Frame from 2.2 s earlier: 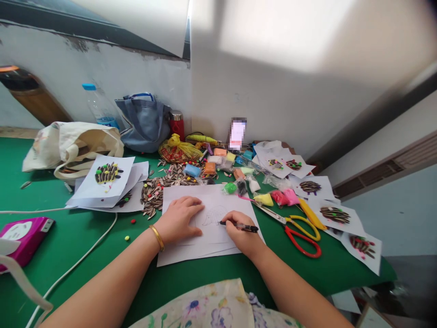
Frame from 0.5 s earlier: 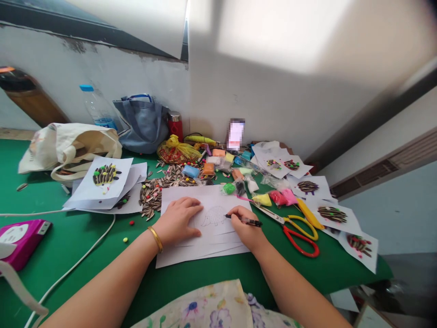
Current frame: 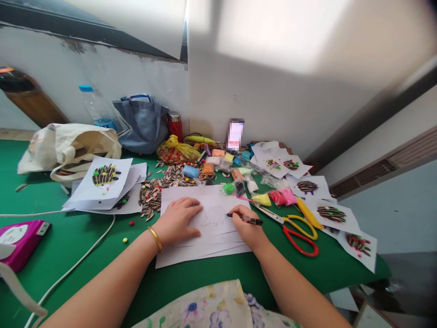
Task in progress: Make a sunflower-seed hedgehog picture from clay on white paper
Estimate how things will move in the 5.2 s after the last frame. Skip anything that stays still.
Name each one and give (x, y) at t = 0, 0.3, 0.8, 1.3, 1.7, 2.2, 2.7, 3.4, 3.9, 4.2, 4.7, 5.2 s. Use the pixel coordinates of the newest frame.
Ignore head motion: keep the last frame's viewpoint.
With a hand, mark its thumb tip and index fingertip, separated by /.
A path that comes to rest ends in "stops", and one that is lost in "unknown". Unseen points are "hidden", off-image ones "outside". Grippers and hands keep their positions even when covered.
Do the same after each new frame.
black pen: (245, 219) (246, 219) (242, 225) (243, 223) (244, 223) (245, 220) (247, 219) (244, 216) (244, 210) stops
right hand: (235, 215)/(230, 216) (236, 216)/(230, 217) (230, 222)/(225, 222) (232, 220)/(226, 221) (233, 219)/(228, 221) (235, 218)/(230, 219) (237, 216)/(232, 217) (238, 211)/(233, 203) (240, 212)/(237, 203) (245, 213)/(238, 199) (243, 213)/(237, 201) (246, 210)/(240, 203)

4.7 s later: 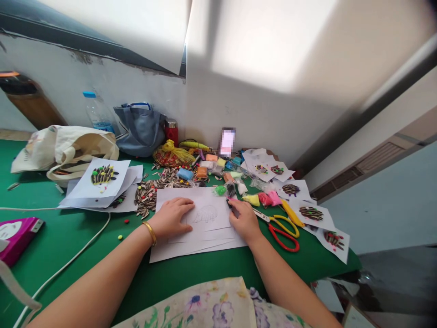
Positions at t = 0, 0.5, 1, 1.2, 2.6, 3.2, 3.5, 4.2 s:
small bag of white clay: (242, 188) (242, 188) (241, 185) (235, 182) (204, 212) (204, 216) stops
left hand: (190, 228)/(197, 207) (190, 228)/(197, 207) (190, 230)/(197, 209) (191, 230)/(197, 209) (199, 209)/(201, 206) (202, 214)/(202, 218) (197, 208)/(197, 212) (201, 222)/(204, 214)
right hand: (233, 212)/(228, 202) (236, 209)/(231, 203) (241, 185)/(244, 187) (235, 189)/(237, 182) (202, 218)/(201, 208) (202, 217)/(199, 217) (199, 223)/(203, 211) (202, 224)/(202, 216)

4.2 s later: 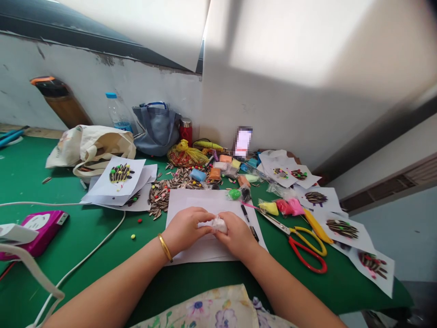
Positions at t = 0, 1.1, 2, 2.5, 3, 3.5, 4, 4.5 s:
small bag of white clay: (216, 224) (221, 224) (224, 223) (224, 224) (224, 220) (229, 217) (264, 190) (270, 190)
left hand: (213, 228)/(217, 219) (214, 221)/(214, 221) (216, 224)/(221, 220) (216, 224)/(216, 227) (212, 217)/(215, 212) (207, 211)/(205, 212) (204, 203)/(205, 197) (208, 203)/(206, 202)
right hand: (214, 229)/(215, 221) (218, 228)/(214, 227) (222, 224)/(220, 225) (219, 228)/(216, 227) (222, 224)/(218, 222) (226, 219)/(222, 215) (267, 193)/(267, 187) (228, 213)/(221, 203)

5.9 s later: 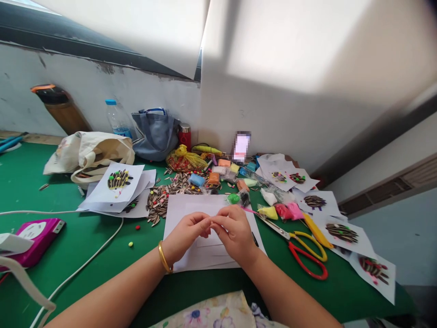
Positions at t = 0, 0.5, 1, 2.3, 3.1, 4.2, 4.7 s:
left hand: (214, 219)/(213, 231) (216, 223)/(213, 222) (217, 223)/(216, 220) (216, 220)/(214, 229) (217, 224)/(214, 234) (216, 225)/(215, 228) (214, 220)/(213, 230)

